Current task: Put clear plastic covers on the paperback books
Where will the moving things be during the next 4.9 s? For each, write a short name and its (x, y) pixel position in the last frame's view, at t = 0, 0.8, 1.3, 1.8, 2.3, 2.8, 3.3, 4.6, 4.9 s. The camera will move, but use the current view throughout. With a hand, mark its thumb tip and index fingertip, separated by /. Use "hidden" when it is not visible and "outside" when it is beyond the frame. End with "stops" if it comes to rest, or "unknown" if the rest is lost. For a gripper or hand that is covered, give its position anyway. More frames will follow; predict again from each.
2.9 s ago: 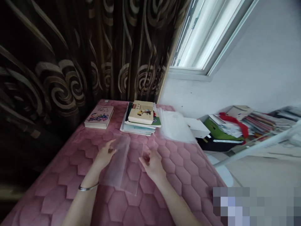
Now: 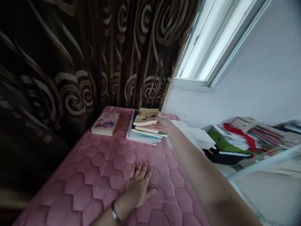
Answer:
cream illustrated paperback book: (147, 117) (156, 160) (154, 168) (154, 169) (157, 171) stops
left hand: (155, 191)/(152, 169) (141, 168)/(144, 161) (137, 167)/(141, 158) (140, 166)/(141, 157) (142, 170)/(143, 160) (142, 169)/(142, 159) (142, 171)/(142, 159) (141, 170)/(143, 161) (140, 170)/(142, 162)
right hand: (154, 118)/(154, 119) (174, 178)/(168, 170) (161, 160)/(162, 164) (162, 161)/(161, 162) (164, 163)/(164, 164) (164, 162)/(163, 163) (165, 163)/(163, 164) (166, 162)/(168, 165) (166, 162)/(166, 167)

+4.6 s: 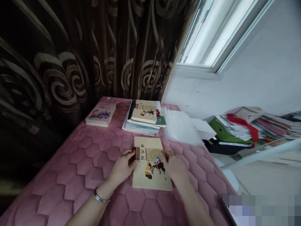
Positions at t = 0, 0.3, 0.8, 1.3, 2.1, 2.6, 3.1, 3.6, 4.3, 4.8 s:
clear plastic book cover: (131, 165) (131, 165) (131, 165) (118, 159) (145, 151) (142, 147) stops
cream illustrated paperback book: (150, 162) (150, 162) (151, 160) (149, 168) (140, 180) (141, 178) stops
left hand: (135, 161)/(137, 152) (135, 160)/(137, 152) (112, 149)/(104, 143) (103, 147)/(104, 148) (143, 127)/(146, 130) (125, 131)/(127, 128) (122, 163)/(123, 154) (122, 162)/(121, 153) (125, 140)/(123, 144) (124, 140)/(122, 143)
right hand: (162, 153)/(164, 155) (161, 153)/(162, 157) (158, 154)/(160, 159) (155, 162)/(156, 165) (142, 199)/(139, 202) unknown

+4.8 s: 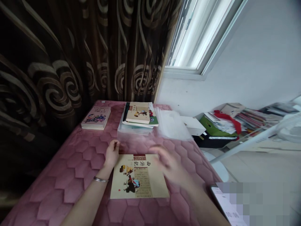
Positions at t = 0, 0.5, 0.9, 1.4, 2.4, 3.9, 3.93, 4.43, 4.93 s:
clear plastic book cover: (137, 146) (137, 147) (137, 146) (136, 141) (136, 142) (138, 137) stops
left hand: (121, 141)/(119, 144) (119, 143)/(117, 139) (121, 142)/(116, 137) (122, 144)/(124, 141) (121, 149)/(121, 138) (121, 145)/(120, 142) (121, 145)/(119, 143) (120, 145)/(119, 144) (119, 145)/(119, 146)
right hand: (153, 159)/(150, 151) (133, 198)/(127, 182) (142, 175)/(139, 180) (132, 158)/(128, 150) (126, 165)/(126, 150) (154, 144)/(154, 142) (154, 144)/(154, 142) (155, 144)/(156, 144) (158, 144)/(160, 147)

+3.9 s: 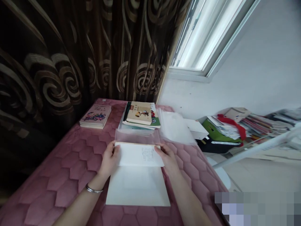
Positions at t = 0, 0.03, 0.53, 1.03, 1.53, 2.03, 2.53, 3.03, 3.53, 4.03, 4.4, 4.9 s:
right hand: (155, 146)/(155, 144) (154, 146)/(155, 144) (155, 146)/(156, 147) (159, 147)/(161, 150) (156, 147)/(157, 150) (156, 146)/(158, 151) (156, 147)/(156, 146) (155, 146)/(156, 150) (156, 146)/(157, 150) (157, 147)/(157, 150) (156, 148)/(162, 155) (157, 147)/(161, 152)

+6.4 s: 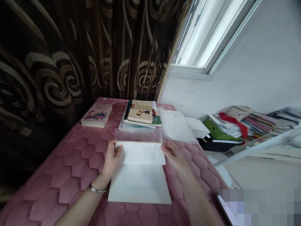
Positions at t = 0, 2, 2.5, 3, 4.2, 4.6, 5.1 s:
right hand: (161, 147)/(163, 150) (158, 151)/(161, 157) (159, 153)/(162, 160) (159, 154)/(161, 158) (159, 150)/(160, 158) (159, 150)/(158, 155) (159, 149)/(159, 153)

